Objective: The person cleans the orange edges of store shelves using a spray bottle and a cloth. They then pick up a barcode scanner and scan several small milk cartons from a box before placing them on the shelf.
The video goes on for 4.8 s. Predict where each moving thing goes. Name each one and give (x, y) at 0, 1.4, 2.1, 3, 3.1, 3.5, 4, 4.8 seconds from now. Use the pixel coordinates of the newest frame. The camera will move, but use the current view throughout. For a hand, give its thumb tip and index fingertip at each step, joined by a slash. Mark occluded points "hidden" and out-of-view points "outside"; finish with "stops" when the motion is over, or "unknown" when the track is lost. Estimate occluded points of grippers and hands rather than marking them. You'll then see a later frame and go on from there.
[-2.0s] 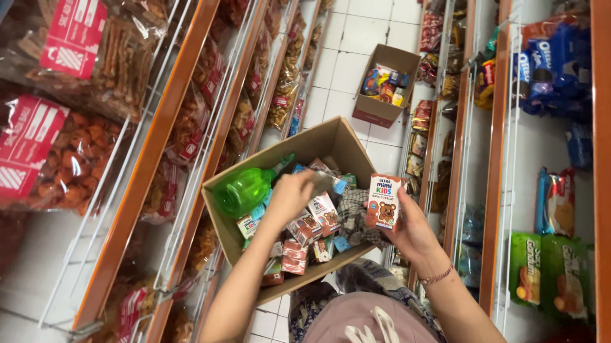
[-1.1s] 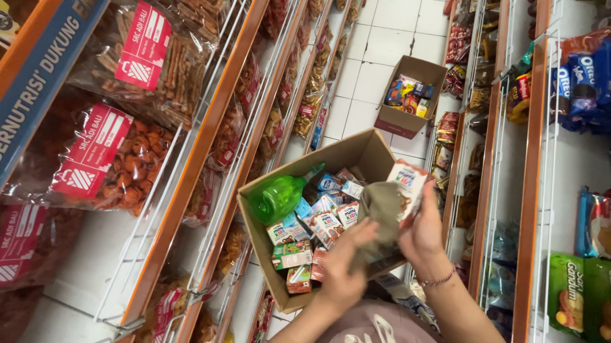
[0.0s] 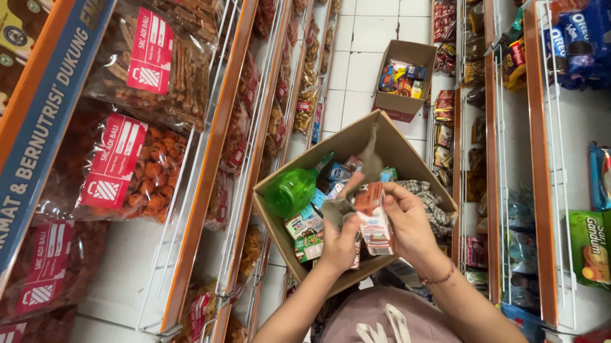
brown chocolate milk carton: (374, 219) (438, 191) hidden hidden hidden (433, 202) (436, 214) (404, 222)
olive green cloth: (348, 195) (348, 242) (369, 325) stops
checkered cloth: (428, 205) (401, 218) (414, 234) (429, 275) (426, 261) (417, 233) (401, 229) (387, 221)
left hand: (356, 215)/(355, 181) (385, 242)/(396, 195) (405, 266)/(375, 202) (414, 287)/(405, 242) (418, 269)/(400, 225) (408, 254)/(411, 220) (373, 243)/(395, 196) (400, 231)/(385, 186)
right hand: (391, 195)/(374, 193) (460, 186)/(437, 175) (412, 218)/(399, 195) (425, 244)/(399, 210) (415, 249)/(406, 203) (448, 206)/(422, 184) (458, 199)/(423, 181) (415, 198)/(406, 192)

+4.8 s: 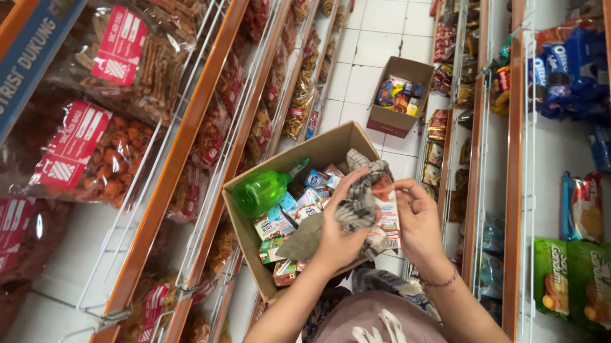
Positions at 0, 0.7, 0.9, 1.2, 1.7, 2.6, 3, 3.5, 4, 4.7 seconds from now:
brown chocolate milk carton: (386, 215) (448, 179) (443, 181) (442, 174) (320, 181) (75, 304) (44, 308) (40, 301) (37, 316) outside
checkered cloth: (361, 200) (425, 181) (423, 193) (403, 217) (311, 305) stops
left hand: (377, 217)/(366, 174) (399, 210)/(417, 172) (396, 211)/(417, 163) (393, 237)/(399, 195) (315, 253)/(287, 220) outside outside outside outside outside
right hand: (398, 192)/(390, 187) (458, 182)/(446, 163) (457, 179)/(446, 158) (466, 164)/(450, 146) (325, 173)/(310, 159) (63, 328)/(71, 253) (30, 337)/(45, 256) (18, 329)/(38, 249) (19, 342)/(32, 266) outside/(24, 291)

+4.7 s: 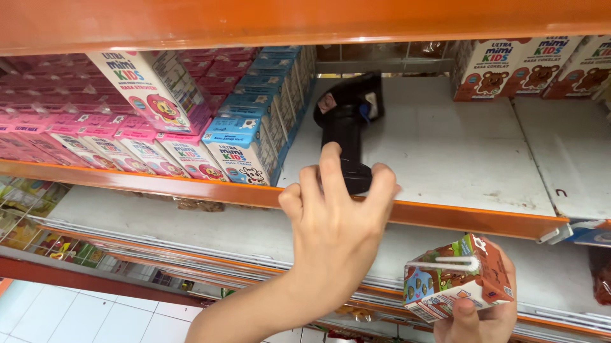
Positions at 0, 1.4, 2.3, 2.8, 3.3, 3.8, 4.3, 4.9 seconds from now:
brown chocolate milk carton: (458, 278) (497, 321) outside outside outside outside outside outside
black barcode scanner: (347, 124) (348, 336) outside outside outside outside outside (535, 295)
left hand: (390, 187)/(379, 170) outside/(400, 323) outside outside outside outside outside outside/(582, 332)
right hand: (466, 294)/(482, 244) (533, 316)/(496, 272) outside outside outside outside outside outside

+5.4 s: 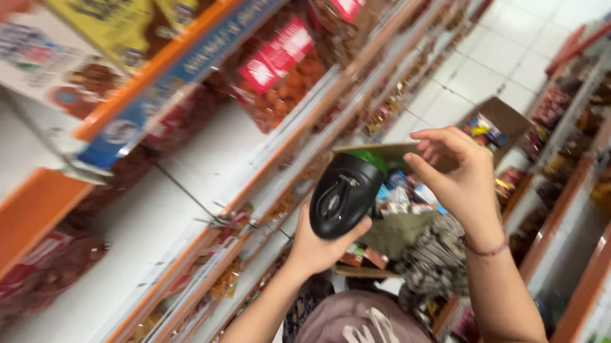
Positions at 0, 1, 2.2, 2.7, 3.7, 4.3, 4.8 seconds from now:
black barcode scanner: (344, 195) (351, 188) (364, 288) outside outside outside outside
blue milk carton: hidden (389, 182) (401, 212) (299, 249) outside outside outside
left hand: (369, 223)/(355, 200) (371, 202)/(358, 191) (392, 320)/(373, 284) outside outside outside outside
right hand: (409, 158)/(413, 140) (388, 198)/(399, 188) (425, 197)/(387, 181) (324, 233)/(288, 209) outside outside outside

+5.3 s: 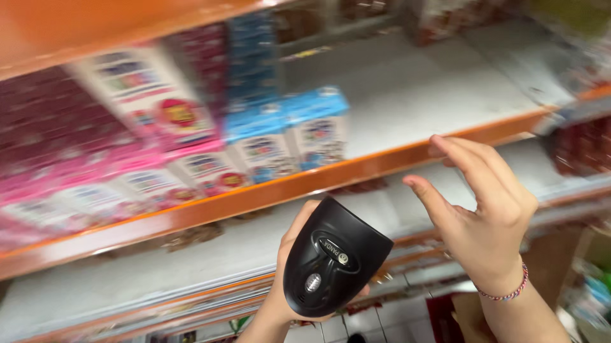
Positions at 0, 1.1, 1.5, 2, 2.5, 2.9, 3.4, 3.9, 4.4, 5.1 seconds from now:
black barcode scanner: (334, 257) (599, 292) (571, 294) outside outside (470, 337) (424, 339) (380, 333) (331, 336) (280, 270)
blue milk carton: hidden hidden outside outside (581, 299) (541, 281) (485, 286) (442, 271) (392, 233) (376, 145)
left hand: (371, 288)/(351, 242) outside/(605, 299) (603, 328)/(587, 309) outside outside outside/(494, 342) outside outside/(392, 336) (346, 329)/(349, 276) (293, 250)/(293, 203)
right hand: (411, 177)/(440, 139) (577, 307)/(578, 289) outside outside (591, 309)/(589, 282) (577, 302)/(540, 265) (517, 288)/(489, 247) (469, 275)/(443, 232) (383, 259)/(396, 212) (344, 165)/(371, 127)

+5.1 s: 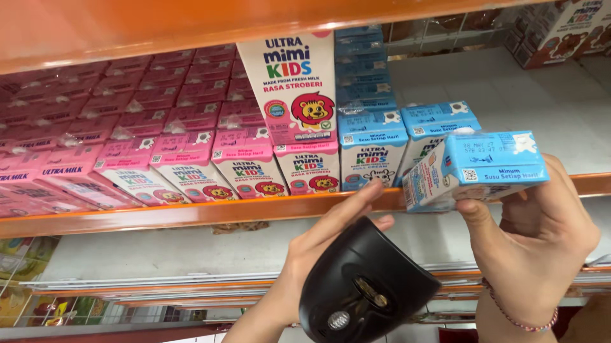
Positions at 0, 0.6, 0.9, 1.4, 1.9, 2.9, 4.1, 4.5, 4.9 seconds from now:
black barcode scanner: (366, 284) (356, 266) (355, 264) (351, 261) (347, 267) outside outside outside outside
blue milk carton: (477, 171) (453, 150) (448, 146) (433, 151) (430, 148) hidden hidden hidden hidden
left hand: (378, 266)/(389, 218) (368, 254)/(373, 207) (370, 254)/(372, 212) (371, 253)/(370, 212) (366, 266)/(363, 228) outside outside outside outside
right hand: (453, 189)/(490, 154) (441, 170)/(474, 124) (438, 163)/(472, 119) (424, 166)/(451, 129) (425, 165)/(454, 134) outside outside outside outside

